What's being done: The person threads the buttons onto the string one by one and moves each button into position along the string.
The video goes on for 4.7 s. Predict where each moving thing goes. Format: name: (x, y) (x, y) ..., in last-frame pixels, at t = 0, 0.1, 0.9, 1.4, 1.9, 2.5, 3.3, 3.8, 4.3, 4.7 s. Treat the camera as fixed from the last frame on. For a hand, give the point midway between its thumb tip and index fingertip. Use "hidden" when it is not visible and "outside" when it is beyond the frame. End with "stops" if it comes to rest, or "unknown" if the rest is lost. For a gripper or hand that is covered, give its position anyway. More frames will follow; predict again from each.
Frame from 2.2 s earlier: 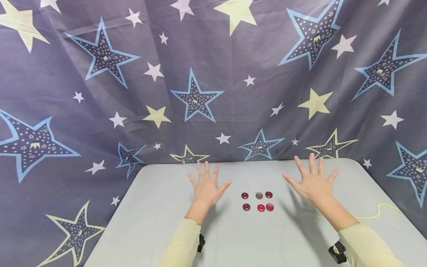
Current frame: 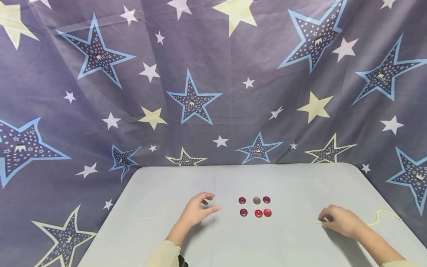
yellow string: (369, 225) (368, 224) (364, 223) (356, 219) (348, 219) (343, 221) (336, 223) (332, 223) (331, 223) (328, 224)
left hand: (213, 200) (215, 201) (229, 208) (236, 211) (241, 213) (242, 212) (242, 212) (240, 212) (244, 208) (246, 206)
right hand: (316, 222) (316, 223) (311, 218) (304, 216) (296, 214) (289, 213) (280, 212) (276, 213) (273, 211) (272, 209)

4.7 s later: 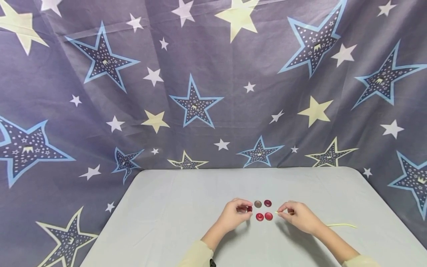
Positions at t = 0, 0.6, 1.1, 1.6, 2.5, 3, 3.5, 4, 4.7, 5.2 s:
yellow string: (329, 225) (323, 224) (318, 223) (314, 224) (311, 224) stops
dark red button: (249, 209) (253, 210) (255, 211) (258, 211) (259, 211) stops
left hand: (247, 209) (248, 207) (250, 208) (254, 210) (256, 211) (257, 210) (257, 210) (257, 212) (253, 213) (252, 212)
right hand: (273, 212) (270, 211) (266, 213) (262, 214) (260, 214) (258, 214) (258, 211) (258, 212) (258, 212) (255, 216)

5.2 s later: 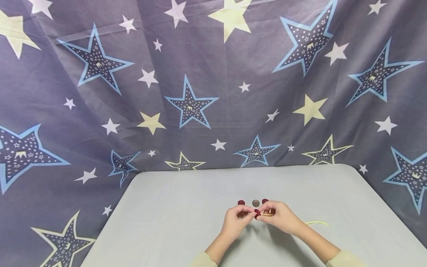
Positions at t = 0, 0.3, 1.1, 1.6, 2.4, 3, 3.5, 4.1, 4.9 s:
yellow string: (308, 223) (306, 223) (305, 224) (306, 223) (311, 223) (266, 219) (270, 219) (275, 218) (281, 216)
dark red button: (257, 213) (257, 212) (256, 214) (258, 216) (266, 217) (272, 218) (276, 218) (281, 217) (287, 215)
left hand: (250, 212) (248, 211) (248, 212) (248, 214) (248, 220) (245, 221) stops
right hand: (253, 215) (252, 214) (251, 213) (255, 215) (260, 218) (266, 218) (271, 217) (275, 217) (281, 215)

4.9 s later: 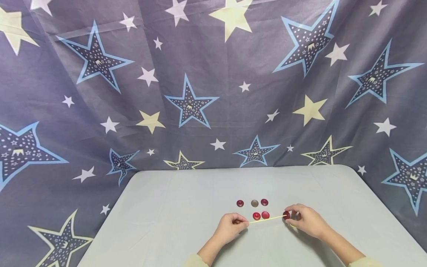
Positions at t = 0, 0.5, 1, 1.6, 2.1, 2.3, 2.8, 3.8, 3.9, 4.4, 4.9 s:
dark red button: (286, 215) (290, 214) (293, 213) (295, 213) (300, 212) (302, 211) (307, 212) (314, 213) stops
right hand: (280, 215) (284, 214) (287, 213) (290, 213) (294, 212) (296, 212) (301, 211) (307, 212) stops

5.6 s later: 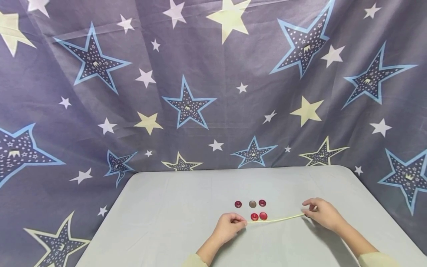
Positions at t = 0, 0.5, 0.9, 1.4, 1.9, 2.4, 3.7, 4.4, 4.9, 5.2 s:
yellow string: (286, 218) (286, 218) (286, 218) (284, 219) (275, 222) (269, 224) (295, 216) (297, 216) stops
left hand: (241, 222) (242, 221) (243, 219) (244, 218) (247, 216) (249, 216) (252, 216) (251, 217) stops
right hand: (297, 207) (290, 205) (283, 205) (272, 207) (264, 210) (258, 214) (253, 217) (256, 216) stops

